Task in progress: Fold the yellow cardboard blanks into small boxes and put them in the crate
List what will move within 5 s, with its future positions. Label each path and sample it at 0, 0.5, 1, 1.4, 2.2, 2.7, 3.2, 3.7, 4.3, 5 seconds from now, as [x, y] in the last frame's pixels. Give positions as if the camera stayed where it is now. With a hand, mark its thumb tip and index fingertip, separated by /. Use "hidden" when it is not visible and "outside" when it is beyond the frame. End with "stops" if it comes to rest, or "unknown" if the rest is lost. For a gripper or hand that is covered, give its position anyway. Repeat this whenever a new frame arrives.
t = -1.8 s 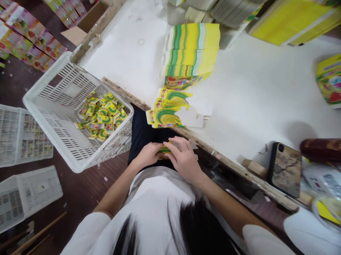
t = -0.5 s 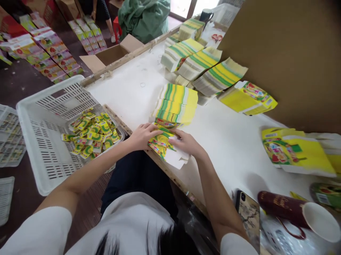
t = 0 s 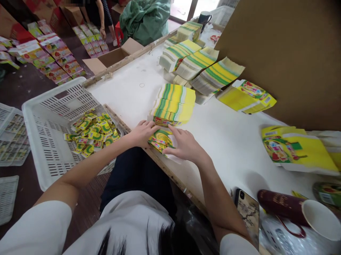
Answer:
yellow-green cardboard box blank: [163, 139] [159, 141] [162, 141] [159, 141] [146, 149] [147, 146] [138, 150] [148, 149] [157, 152] [152, 155]
small pile of yellow-green cardboard blanks: [165, 141] [159, 142] [157, 143] [149, 144] stops
left hand: [151, 146]/[160, 129] [156, 151]/[161, 129] [159, 151]/[159, 129] [147, 155]/[137, 140] [135, 147]/[146, 142] [138, 141]/[152, 135] [134, 141]/[144, 141] [140, 143]/[142, 141] [153, 165]/[152, 145] [153, 162]/[148, 142]
right hand: [161, 150]/[166, 126] [162, 152]/[161, 131] [167, 146]/[167, 141] [165, 149]/[172, 146] [150, 159]/[159, 156] [151, 158]/[160, 153] [143, 169]/[148, 149] [157, 158]/[155, 156] [160, 158]/[169, 137] [161, 158]/[156, 145]

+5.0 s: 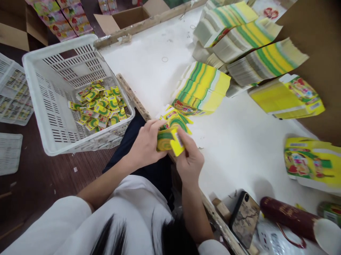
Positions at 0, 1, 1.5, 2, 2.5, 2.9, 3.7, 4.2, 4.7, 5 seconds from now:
yellow-green cardboard box blank: [169, 140] [110, 98] hidden hidden hidden hidden hidden hidden hidden hidden
yellow-green cardboard box blank: hidden [177, 125] [176, 125] [155, 131] [153, 129] [148, 131] [147, 127] [144, 127] [146, 130] [154, 134]
left hand: [167, 148]/[168, 124] [130, 121]/[113, 92] [162, 145]/[162, 133] [155, 129]/[169, 117] [135, 127]/[159, 119] [140, 125]/[158, 128] [145, 114]/[155, 120] [143, 117]/[153, 118] [144, 120]/[148, 120] [151, 128]/[153, 123]
right hand: [180, 146]/[179, 129] [180, 135]/[189, 125] [181, 143]/[183, 130] [171, 147]/[164, 141] [159, 149]/[163, 139] [156, 152]/[165, 145] [156, 147]/[169, 132] [158, 148]/[168, 135] [168, 146]/[157, 137] [187, 139]/[171, 122]

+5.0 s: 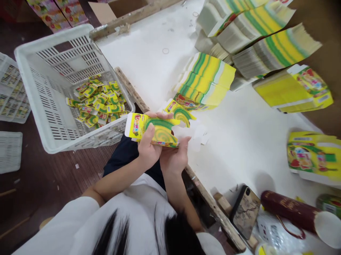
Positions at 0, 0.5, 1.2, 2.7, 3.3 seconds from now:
yellow-green cardboard box blank: [155, 130] [157, 135] [151, 132] [144, 126] [145, 126]
left hand: [151, 123]/[153, 118] [157, 131]/[160, 126] [152, 123]/[153, 123] [146, 113]/[154, 116] [146, 112]/[155, 117]
right hand: [188, 134]/[172, 117] [187, 128]/[175, 123] [179, 143]/[176, 116] [157, 154]/[180, 118] [154, 154]/[178, 121]

